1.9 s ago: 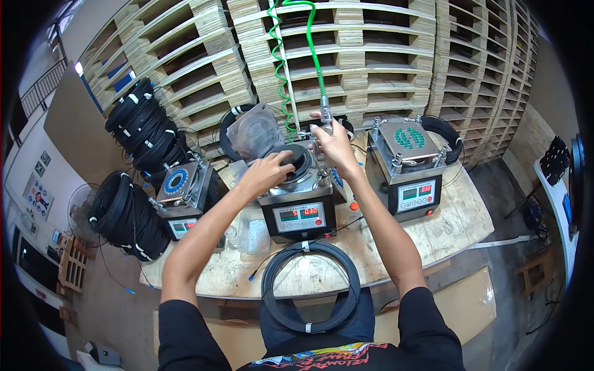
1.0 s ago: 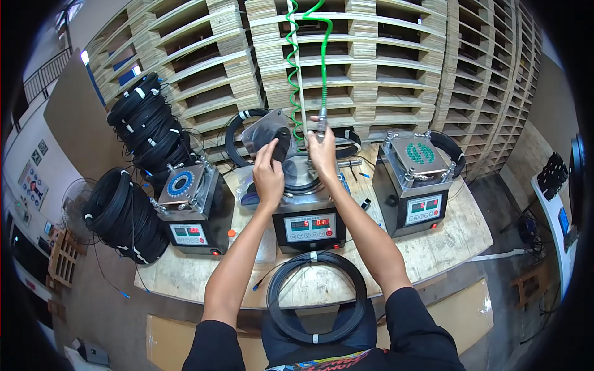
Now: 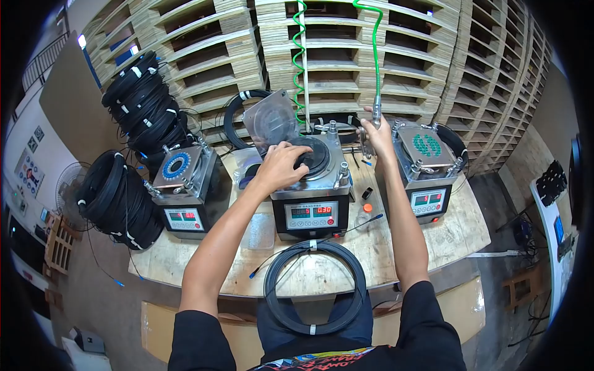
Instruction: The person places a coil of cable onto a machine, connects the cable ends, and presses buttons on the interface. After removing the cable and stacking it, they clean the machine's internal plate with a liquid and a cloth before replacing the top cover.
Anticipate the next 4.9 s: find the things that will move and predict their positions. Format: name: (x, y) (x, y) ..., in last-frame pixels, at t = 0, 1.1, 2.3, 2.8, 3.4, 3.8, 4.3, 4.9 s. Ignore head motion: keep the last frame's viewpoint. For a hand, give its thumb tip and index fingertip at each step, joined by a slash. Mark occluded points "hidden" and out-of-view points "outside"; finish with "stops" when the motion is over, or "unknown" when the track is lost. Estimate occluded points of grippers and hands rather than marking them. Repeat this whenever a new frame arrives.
metal air blow gun on green hose: (376, 121) hidden (327, 92) stops
square metal cover plate with green connectors: (272, 121) (272, 121) (268, 121) (268, 123) (269, 120) (268, 121) (271, 120) (303, 131)
clear bottle with orange cap: (366, 213) (366, 213) (336, 141) (290, 152) (302, 157) (366, 159) (367, 207) (366, 207)
left hand: (302, 169)/(308, 150) (283, 150)/(299, 138) (271, 153)/(269, 136) (275, 153)/(270, 136) (274, 154)/(271, 136) (273, 152)/(252, 126) (271, 139)/(265, 139) (279, 143)/(294, 123)
right hand: (362, 120)/(363, 109) (367, 164)/(362, 152) (346, 152)/(346, 130) (298, 141)/(285, 134) (321, 151)/(308, 140) (358, 168)/(369, 161) (358, 214)/(370, 194) (331, 121)/(326, 135)

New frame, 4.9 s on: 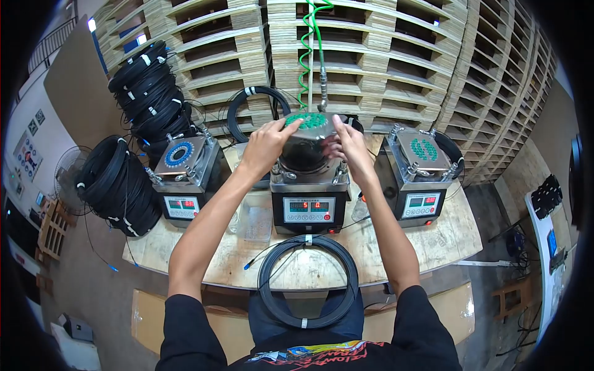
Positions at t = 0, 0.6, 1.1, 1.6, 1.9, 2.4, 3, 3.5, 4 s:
square metal cover plate with green connectors: (307, 127) (306, 135) (309, 144) stops
left hand: (283, 137)/(299, 118) (281, 143)/(273, 128) (283, 152)/(278, 137) (270, 154)/(269, 146) (286, 177)/(268, 145) (287, 135)/(282, 121) (291, 131)/(289, 124) (271, 242)/(275, 238) (273, 259)/(277, 248)
right hand: (335, 119)/(328, 132) (329, 139)/(330, 127) (330, 148)/(332, 135) (349, 155)/(345, 145) (334, 179)/(342, 147) (339, 130)/(338, 125) (326, 130)/(323, 120) (351, 226)/(348, 217) (338, 254)/(346, 249)

